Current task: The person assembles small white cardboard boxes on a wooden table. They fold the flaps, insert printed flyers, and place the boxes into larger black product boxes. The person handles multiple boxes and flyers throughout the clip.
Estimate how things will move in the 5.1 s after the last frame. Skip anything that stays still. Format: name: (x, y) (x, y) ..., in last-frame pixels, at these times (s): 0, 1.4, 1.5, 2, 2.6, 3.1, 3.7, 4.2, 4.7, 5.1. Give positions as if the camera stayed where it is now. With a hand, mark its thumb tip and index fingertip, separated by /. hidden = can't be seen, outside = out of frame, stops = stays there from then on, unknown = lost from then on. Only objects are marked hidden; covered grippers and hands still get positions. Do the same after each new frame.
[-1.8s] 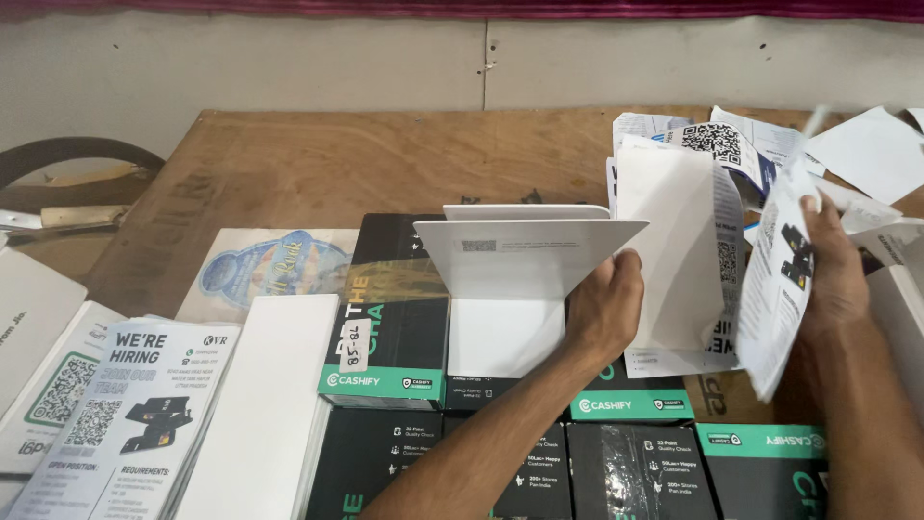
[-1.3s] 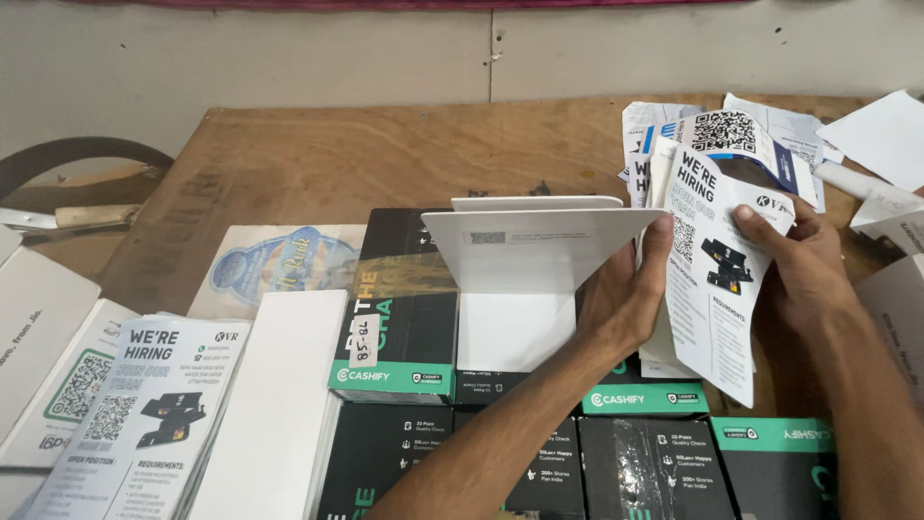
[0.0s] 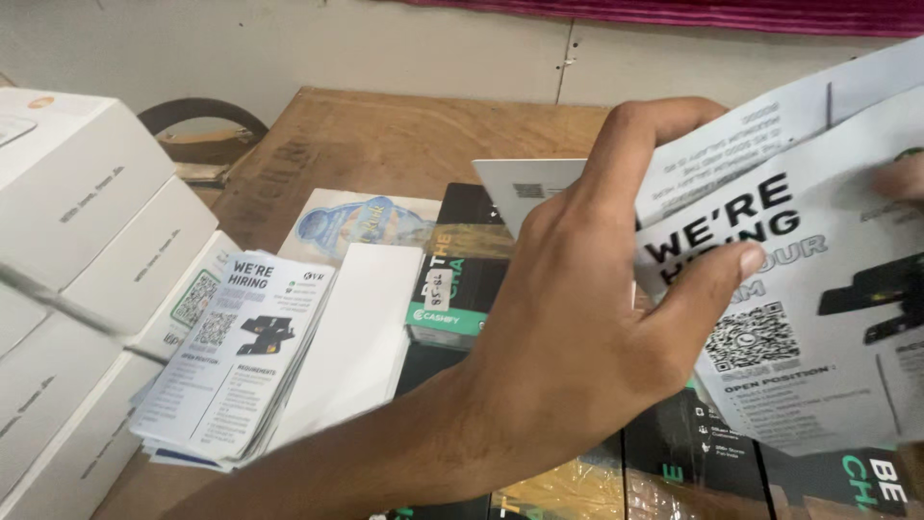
bunch of hiring flyers: (808, 282) (576, 396) (562, 415) (588, 400) (539, 333) (437, 377) (243, 327) (227, 370) (230, 371) (232, 377)
left hand: (752, 245)/(707, 134) (432, 406)/(412, 361) (434, 410)/(417, 352) (436, 444)/(426, 379) (417, 459)/(413, 372) (317, 420)/(324, 359) (131, 396)/(127, 333) (101, 439)/(131, 362) (193, 424)/(182, 393) (238, 443)/(222, 408)
right hand: (794, 192)/(858, 54) (638, 432)/(663, 402) (634, 445)/(651, 422) (643, 427)/(667, 384) (593, 367)/(601, 368) (476, 373)/(501, 356) (295, 321)/(329, 250) (261, 338)/(278, 280) (250, 321)/(279, 283) (233, 322)/(258, 263)

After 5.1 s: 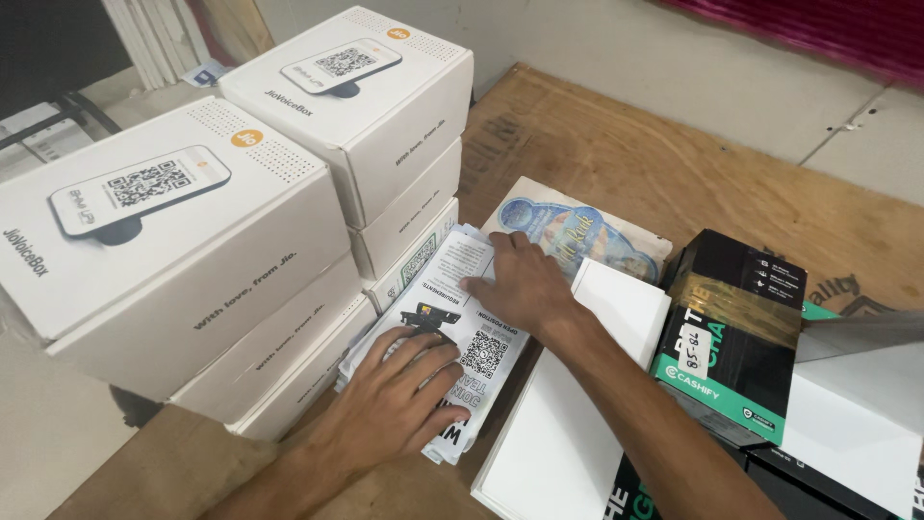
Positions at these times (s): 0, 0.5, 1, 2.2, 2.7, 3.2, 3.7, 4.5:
left hand: (464, 414)/(454, 373) (465, 415)/(460, 364) (479, 383)/(484, 340) outside outside outside outside outside
right hand: (464, 286)/(496, 235) (468, 288)/(490, 240) (492, 307)/(504, 266) outside outside outside outside outside

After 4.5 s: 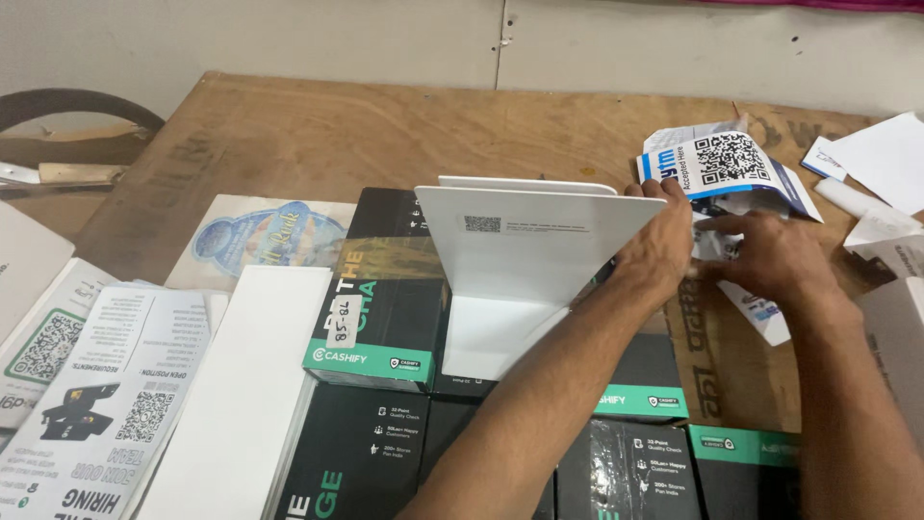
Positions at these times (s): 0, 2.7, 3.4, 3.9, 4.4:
bunch of creased hiring flyers: (707, 238) outside outside outside outside
Paytm QR code sticker: (726, 163) (677, 230) stops
left hand: (675, 224)/(662, 187) outside/(379, 503) outside outside outside

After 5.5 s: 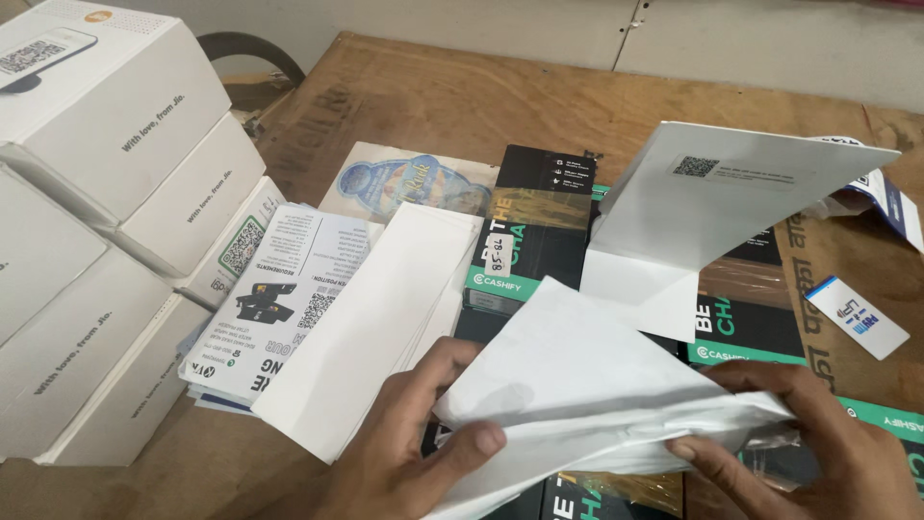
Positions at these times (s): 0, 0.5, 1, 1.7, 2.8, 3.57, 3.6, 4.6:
bunch of creased hiring flyers: (599, 404) (574, 400) (570, 386) (560, 419) (584, 433) (583, 429) (582, 427) (605, 402)
left hand: (498, 420)/(498, 385) (492, 393)/(489, 383) (516, 448)/(496, 385) (494, 431)/(461, 355) (500, 442)/(489, 350) (475, 381)/(442, 335) (475, 378)/(443, 338) (504, 418)/(469, 320)
right hand: (696, 448)/(726, 386) (668, 442)/(709, 401) (675, 415)/(705, 406) (663, 418)/(682, 391) (679, 444)/(684, 379) (676, 451)/(691, 392) (678, 450)/(695, 395) (723, 406)/(791, 384)

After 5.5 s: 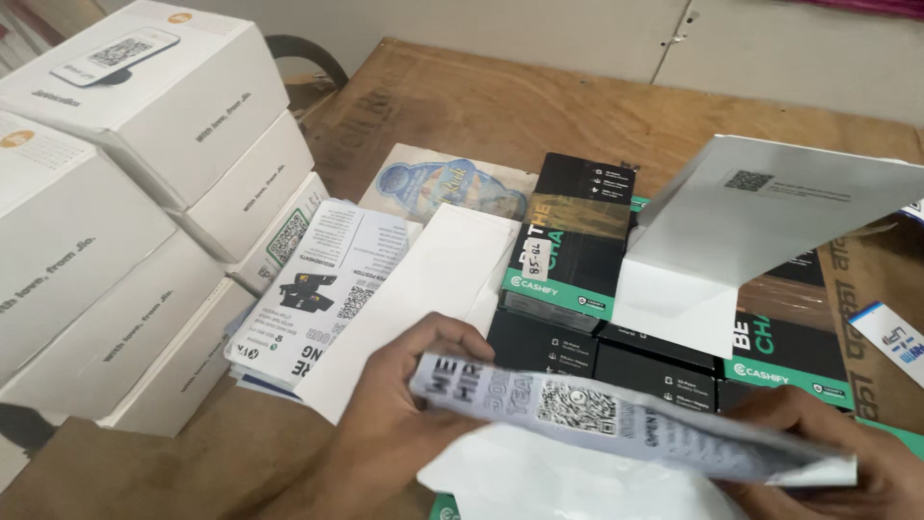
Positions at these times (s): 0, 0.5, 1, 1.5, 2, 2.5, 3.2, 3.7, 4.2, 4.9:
bunch of creased hiring flyers: (621, 426) (421, 345) (333, 290) (323, 254) (317, 284) (320, 278) (313, 294) (305, 296) (318, 294) (318, 294)
white envelopes: (411, 303) (411, 303) (411, 303) (411, 303) (411, 303) (380, 321) (417, 344) (417, 344) (425, 342) (432, 340)
left hand: (497, 404)/(481, 346) (344, 327)/(362, 272) (291, 263)/(305, 247) (254, 281)/(235, 220) (230, 332)/(244, 259) (287, 319)/(285, 264) (331, 383)/(329, 317) (318, 356)/(319, 323) (372, 456)/(363, 349) (422, 459)/(406, 368)
right hand: (714, 456)/(717, 425) (418, 465)/(392, 421) (359, 232)/(375, 198) (342, 194)/(380, 194) (353, 250)/(376, 209) (303, 394)/(312, 359) (350, 245)/(364, 198) (342, 272)/(360, 222) (392, 221)/(421, 186) (409, 238)/(437, 206)

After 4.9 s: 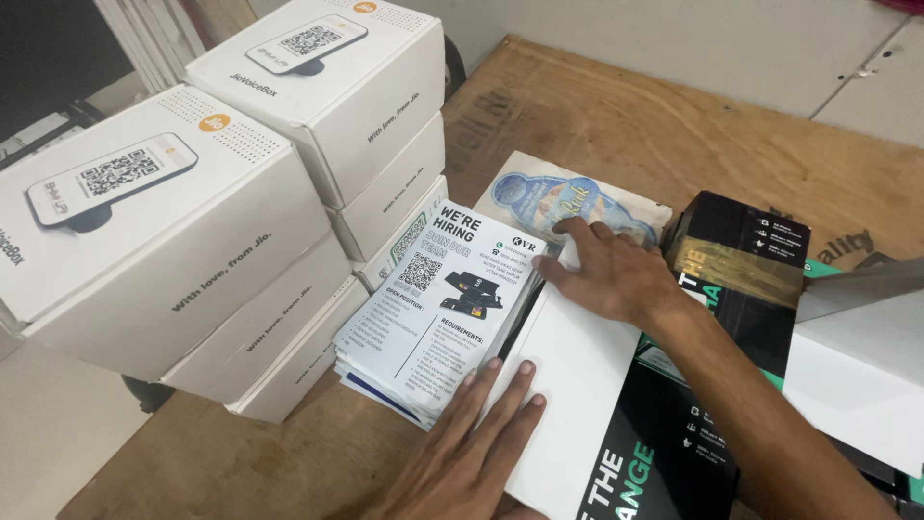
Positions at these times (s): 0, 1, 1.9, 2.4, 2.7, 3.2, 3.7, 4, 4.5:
bunch of creased hiring flyers: (440, 306) (440, 306) (440, 306) (437, 298) (450, 298) (444, 296) (437, 297) (437, 297) (385, 332)
single hiring flyer: (440, 306) (440, 306) (440, 306) (532, 180) (544, 179) (538, 176) (531, 175) (498, 167) (455, 283)
left hand: (544, 511)/(529, 404) (585, 497)/(548, 406) (589, 501)/(554, 405) (496, 358)/(480, 320) (469, 347)/(474, 324) (464, 353)/(472, 323) (460, 354)/(469, 324) (461, 353)/(467, 321) (481, 411)/(460, 405)
right hand: (543, 263)/(569, 229) (549, 268)/(570, 227) (549, 266)/(575, 226) (532, 229)/(544, 182) (529, 235)/(547, 195) (545, 240)/(539, 212) (547, 225)/(538, 203) (533, 193)/(539, 175) (446, 356)/(449, 331)

